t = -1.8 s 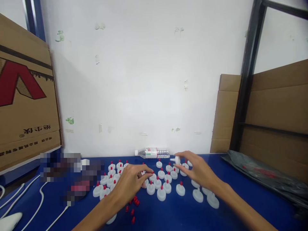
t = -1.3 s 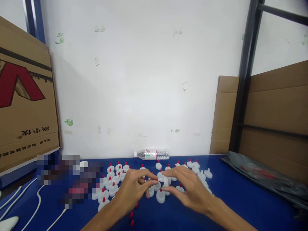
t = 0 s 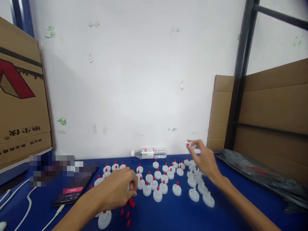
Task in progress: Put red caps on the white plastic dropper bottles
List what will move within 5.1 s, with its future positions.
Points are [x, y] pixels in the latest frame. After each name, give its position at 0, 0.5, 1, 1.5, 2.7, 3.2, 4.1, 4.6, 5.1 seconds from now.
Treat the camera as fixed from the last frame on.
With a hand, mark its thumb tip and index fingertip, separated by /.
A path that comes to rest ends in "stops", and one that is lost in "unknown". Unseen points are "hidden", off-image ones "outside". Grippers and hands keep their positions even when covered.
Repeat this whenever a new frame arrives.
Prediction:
white plastic dropper top: [193, 147] [201, 156] [203, 157] hidden [197, 164] stops
white plastic dropper top: [204, 171] [204, 171] [204, 171] [202, 170] [163, 182] [164, 183] [162, 184] [190, 150] [204, 163]
small red cap: [188, 145] [197, 155] [200, 153] hidden [197, 159] stops
small red cap: hidden hidden hidden [146, 185] hidden [156, 180] [156, 186] [186, 149] [205, 157]
left hand: [134, 192]/[133, 193] [133, 202]/[138, 202] [141, 188]/[141, 192] [141, 185]/[142, 189] [154, 184]/[161, 181] [155, 183]/[158, 181] [157, 188]/[155, 189] [138, 190]/[133, 198] [129, 205]/[132, 206]
right hand: [189, 147]/[190, 146] [199, 155]/[200, 155] [199, 155]/[202, 159] [204, 174]/[200, 169] [161, 188]/[160, 179] [162, 192]/[162, 180] [161, 188]/[158, 182] [186, 149]/[188, 151] [205, 160]/[206, 161]

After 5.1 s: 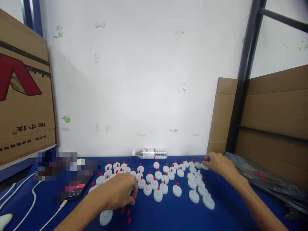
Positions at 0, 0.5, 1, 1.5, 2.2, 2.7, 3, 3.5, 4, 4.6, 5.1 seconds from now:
white plastic dropper top: [205, 165] [206, 173] hidden hidden [204, 172] stops
white plastic dropper top: [198, 175] [198, 175] [199, 173] [191, 155] [165, 188] [163, 182] [162, 186] [163, 187] [162, 191] [164, 188] [191, 154]
small red cap: [206, 158] hidden hidden hidden [205, 167] [205, 167] [205, 167] [205, 167] [205, 167] [205, 167] hidden
small red cap: hidden hidden [142, 183] hidden hidden hidden hidden [157, 182] hidden hidden [185, 152]
left hand: [130, 203]/[134, 204] [135, 192]/[138, 196] [140, 185]/[144, 189] [147, 183]/[148, 188] [160, 194]/[161, 195] [157, 186]/[157, 186] [159, 191]/[156, 192] [158, 186]/[153, 193] [158, 185]/[154, 204] [157, 183]/[150, 195] [133, 195]/[132, 195]
right hand: [206, 162]/[207, 163] [211, 171]/[208, 170] [204, 173]/[198, 170] [189, 153]/[190, 155] [161, 192]/[158, 187] [162, 189]/[156, 175] [162, 191]/[156, 181] [163, 195]/[155, 178] [163, 198]/[154, 181] [163, 189]/[157, 180] [186, 153]/[186, 154]

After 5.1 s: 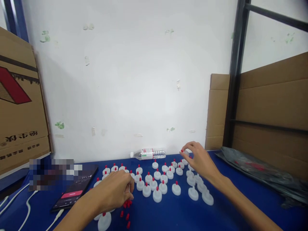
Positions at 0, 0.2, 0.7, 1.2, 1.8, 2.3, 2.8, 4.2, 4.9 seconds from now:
white plastic dropper top: [187, 153] [192, 153] [204, 164] [204, 176] stops
white plastic dropper top: [190, 168] [190, 168] [190, 168] [190, 168] [191, 166] [186, 153] [170, 162] [155, 185] [158, 191]
small red cap: [182, 151] [186, 152] [203, 157] [204, 171] stops
left hand: [131, 199]/[130, 199] [130, 204]/[128, 198] [128, 203]/[127, 204] [129, 200]/[129, 203] [135, 197]/[132, 202] [127, 194]/[131, 200] [139, 183]/[141, 186] [155, 181]/[155, 185] [153, 186]/[154, 203]
right hand: [182, 152]/[183, 153] [188, 152]/[189, 153] [206, 160]/[203, 161] [200, 166]/[199, 167] [194, 165]/[191, 163] [185, 152]/[184, 152] [171, 163]/[168, 161] [161, 189]/[158, 182] [160, 196]/[157, 188]

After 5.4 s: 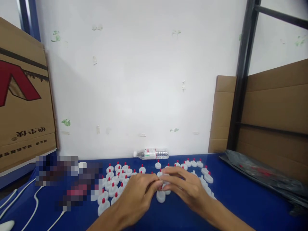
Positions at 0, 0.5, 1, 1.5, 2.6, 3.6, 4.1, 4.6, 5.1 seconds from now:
white plastic dropper top: [166, 186] [193, 159] [195, 168] hidden [195, 169] stops
white plastic dropper top: [194, 176] [194, 176] [194, 176] [194, 175] [168, 183] [167, 186] [190, 163] [192, 173] [191, 173]
small red cap: [160, 187] [189, 158] [196, 162] hidden [196, 165] stops
small red cap: hidden hidden hidden hidden hidden [161, 188] [184, 162] [192, 167] [192, 168]
left hand: [161, 181]/[157, 196] [138, 194]/[139, 195] [135, 194]/[139, 200] [134, 195]/[138, 201] [156, 183]/[165, 182] [161, 185]/[162, 192] outside/[145, 220] [138, 222]/[141, 222] [143, 208]/[144, 210]
right hand: [167, 188]/[160, 180] [189, 157]/[190, 158] [194, 163]/[193, 162] [193, 173]/[193, 174] [164, 191]/[165, 181] [172, 182]/[165, 179] [185, 160]/[188, 162] [192, 167]/[195, 170] [205, 185]/[201, 179]

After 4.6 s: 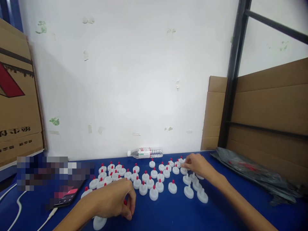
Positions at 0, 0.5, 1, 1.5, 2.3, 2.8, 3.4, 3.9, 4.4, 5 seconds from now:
white plastic dropper top: [194, 178] [193, 177] [182, 153] [161, 183] [160, 190] [163, 170] [186, 164] [192, 175] stops
white plastic dropper top: [197, 186] [197, 186] [197, 186] [197, 186] [197, 186] [197, 186] [197, 186] [197, 186] [197, 188] [171, 162]
small red cap: hidden hidden hidden [150, 183] [153, 189] [169, 172] [182, 158] hidden hidden hidden
left hand: [130, 221]/[133, 220] [136, 207]/[136, 209] [143, 186]/[144, 187] [152, 185]/[152, 185] [151, 189]/[152, 199] [146, 184]/[146, 188] [123, 206]/[127, 205] [133, 188]/[132, 193] [138, 188]/[139, 192] [147, 178]/[149, 180]
right hand: [184, 164]/[187, 167] [196, 181]/[193, 175] [181, 156]/[180, 152] [158, 190]/[159, 178] [158, 202]/[159, 190] [165, 175]/[160, 172] [182, 160]/[184, 161] [193, 171]/[194, 170] [202, 190]/[198, 185] [170, 165]/[169, 160]

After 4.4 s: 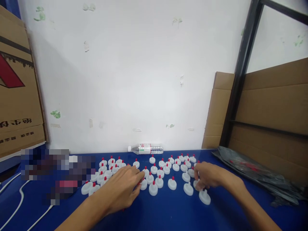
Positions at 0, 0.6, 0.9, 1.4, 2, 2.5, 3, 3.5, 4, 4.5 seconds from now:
white plastic dropper top: [197, 185] [172, 159] [161, 174] [160, 178] [159, 184] [171, 165] [198, 180] [195, 180] stops
white plastic dropper top: [205, 197] [205, 197] [205, 197] [205, 197] [205, 197] [205, 197] [205, 197] [205, 197] [200, 188] [168, 164]
small red cap: hidden hidden hidden [151, 175] [152, 182] [166, 166] [196, 174] stops
left hand: [137, 183]/[139, 187] [147, 174]/[149, 176] [147, 174]/[151, 175] [149, 177]/[154, 176] [150, 178]/[148, 192] [131, 180]/[128, 189] [122, 199]/[117, 200] [127, 186]/[128, 187] [130, 183]/[130, 184] [134, 180]/[136, 183]
right hand: [201, 187]/[198, 182] [171, 162]/[170, 156] [159, 184]/[156, 171] [160, 186]/[155, 172] [159, 191]/[154, 174] [170, 166]/[168, 165] [197, 177]/[198, 177] [200, 187]/[207, 187] [204, 191]/[199, 187] [167, 170]/[163, 163]

